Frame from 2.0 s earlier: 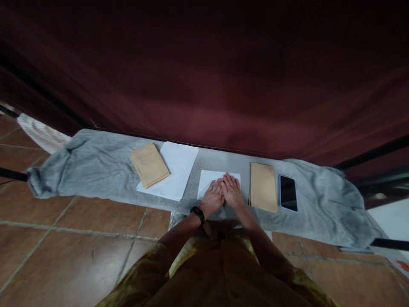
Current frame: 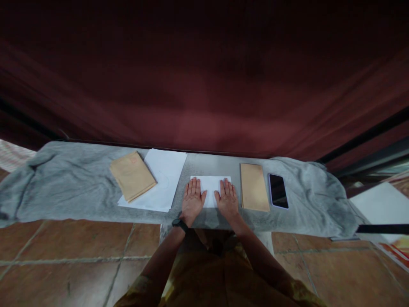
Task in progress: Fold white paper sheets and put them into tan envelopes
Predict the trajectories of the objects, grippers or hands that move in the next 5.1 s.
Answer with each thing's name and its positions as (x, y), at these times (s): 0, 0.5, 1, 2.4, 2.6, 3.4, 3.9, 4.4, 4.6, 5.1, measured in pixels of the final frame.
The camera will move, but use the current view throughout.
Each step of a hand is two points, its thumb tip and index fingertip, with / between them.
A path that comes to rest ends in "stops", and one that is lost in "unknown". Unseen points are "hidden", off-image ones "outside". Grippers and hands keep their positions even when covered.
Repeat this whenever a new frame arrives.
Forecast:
left hand: (204, 193)/(199, 180) (208, 199)/(209, 187) (209, 204)/(206, 191) (208, 190)/(209, 179) (209, 190)/(209, 180) (209, 192)/(205, 180) (207, 194)/(204, 181) (213, 191)/(214, 180) (211, 189)/(209, 178) (206, 190)/(205, 179)
right hand: (217, 193)/(222, 182) (214, 199)/(213, 188) (220, 203)/(223, 191) (212, 189)/(211, 181) (214, 189)/(215, 180) (218, 191)/(223, 181) (212, 195)/(213, 184) (217, 195)/(219, 184) (218, 195)/(220, 184) (211, 189)/(211, 180)

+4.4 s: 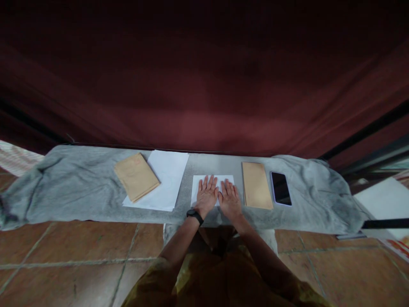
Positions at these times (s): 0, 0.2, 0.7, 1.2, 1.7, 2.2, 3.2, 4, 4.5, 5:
left hand: (216, 189)/(216, 179) (214, 187)/(212, 177) (208, 189)/(208, 178) (207, 189)/(201, 178) (203, 194)/(196, 183) (212, 203)/(212, 190) (217, 218)/(217, 204) (216, 217)/(219, 203) (213, 211)/(214, 197) (216, 189)/(212, 178)
right hand: (220, 193)/(222, 183) (221, 194)/(223, 183) (213, 188)/(213, 179) (218, 188)/(222, 178) (224, 191)/(230, 181) (219, 205)/(218, 194) (217, 205)/(215, 194) (217, 188)/(218, 178) (217, 197)/(218, 186) (218, 197)/(219, 186)

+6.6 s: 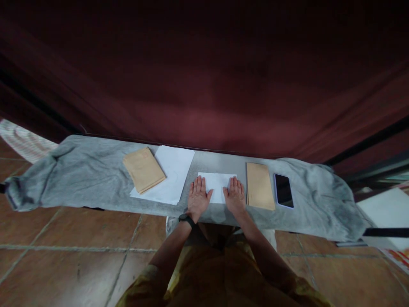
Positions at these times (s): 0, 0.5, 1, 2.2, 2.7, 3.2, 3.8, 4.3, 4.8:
folded white paper sheet: (217, 188) (217, 188) (218, 188) (208, 192) (212, 193) (210, 195) (211, 194) (211, 190) (211, 186)
left hand: (211, 191)/(204, 179) (202, 194)/(197, 184) (202, 192)/(202, 192) (195, 212)/(204, 203) (197, 214)/(207, 210) (193, 211)/(206, 200) (192, 207)/(205, 200) (194, 207)/(203, 200) (196, 194)/(196, 190)
right hand: (226, 189)/(232, 179) (226, 203)/(231, 191) (225, 212)/(229, 199) (232, 210)/(232, 197) (232, 200)/(227, 189) (208, 193)/(204, 184) (230, 195)/(221, 189) (231, 201)/(222, 195) (226, 195)/(224, 195)

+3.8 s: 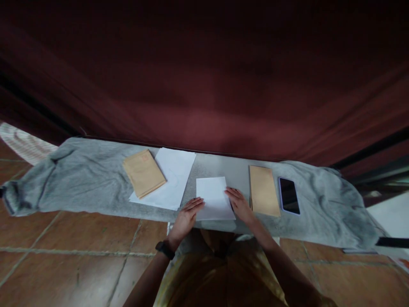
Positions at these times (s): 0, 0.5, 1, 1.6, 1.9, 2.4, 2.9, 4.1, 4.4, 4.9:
folded white paper sheet: (213, 199) (213, 195) (213, 191) stops
left hand: (193, 213)/(206, 205) (195, 213)/(205, 205) (198, 199)/(197, 194) (199, 196)/(197, 190) (199, 196)/(197, 190) (202, 198)/(204, 190) (216, 200)/(213, 187) (213, 194)/(211, 183) (212, 193)/(209, 181) (206, 196)/(200, 184)
right hand: (233, 200)/(223, 193) (234, 207)/(225, 200) (229, 200)/(227, 200) (228, 198)/(227, 199) (229, 198)/(228, 194) (214, 205)/(212, 193) (221, 204)/(221, 192) (218, 194)/(219, 183) (218, 193)/(220, 182) (222, 191)/(225, 181)

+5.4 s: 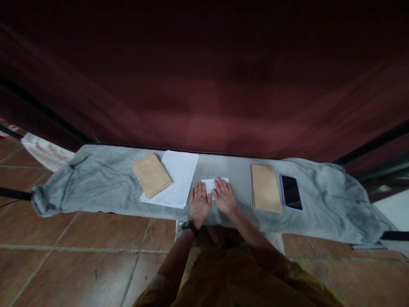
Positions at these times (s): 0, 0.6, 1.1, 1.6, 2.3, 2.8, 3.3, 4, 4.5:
folded white paper sheet: (215, 189) (215, 189) (216, 189) (215, 190) (226, 180) (219, 192) stops
left hand: (209, 195)/(204, 184) (225, 193)/(221, 183) (211, 194)/(205, 183) unknown
right hand: (214, 192)/(215, 181) (226, 193)/(225, 182) (223, 192)/(226, 181) (224, 192)/(226, 182) (229, 184)/(224, 179) (234, 195)/(235, 188) (234, 199)/(233, 191) (229, 202)/(228, 189) (228, 200)/(229, 188)

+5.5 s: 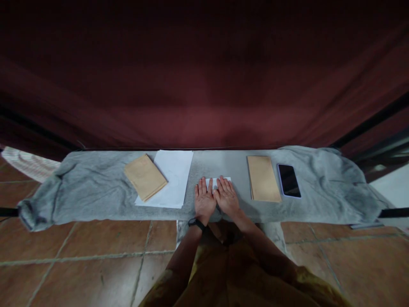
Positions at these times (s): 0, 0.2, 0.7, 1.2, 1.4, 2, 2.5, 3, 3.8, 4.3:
left hand: (212, 192)/(211, 180) (214, 192)/(210, 180) (216, 191)/(207, 180) (208, 193)/(202, 183) (213, 195)/(209, 183) (222, 194)/(218, 182) (218, 195)/(219, 182) (221, 195)/(220, 182) (217, 195)/(212, 183) (227, 192)/(225, 181)
right hand: (216, 192)/(217, 181) (218, 193)/(221, 181) (224, 195)/(228, 182) (225, 195)/(229, 182) (225, 195)/(230, 183) (227, 196)/(229, 183) (221, 193)/(220, 182) (225, 194)/(224, 182) (227, 193)/(227, 181) (229, 194)/(227, 182)

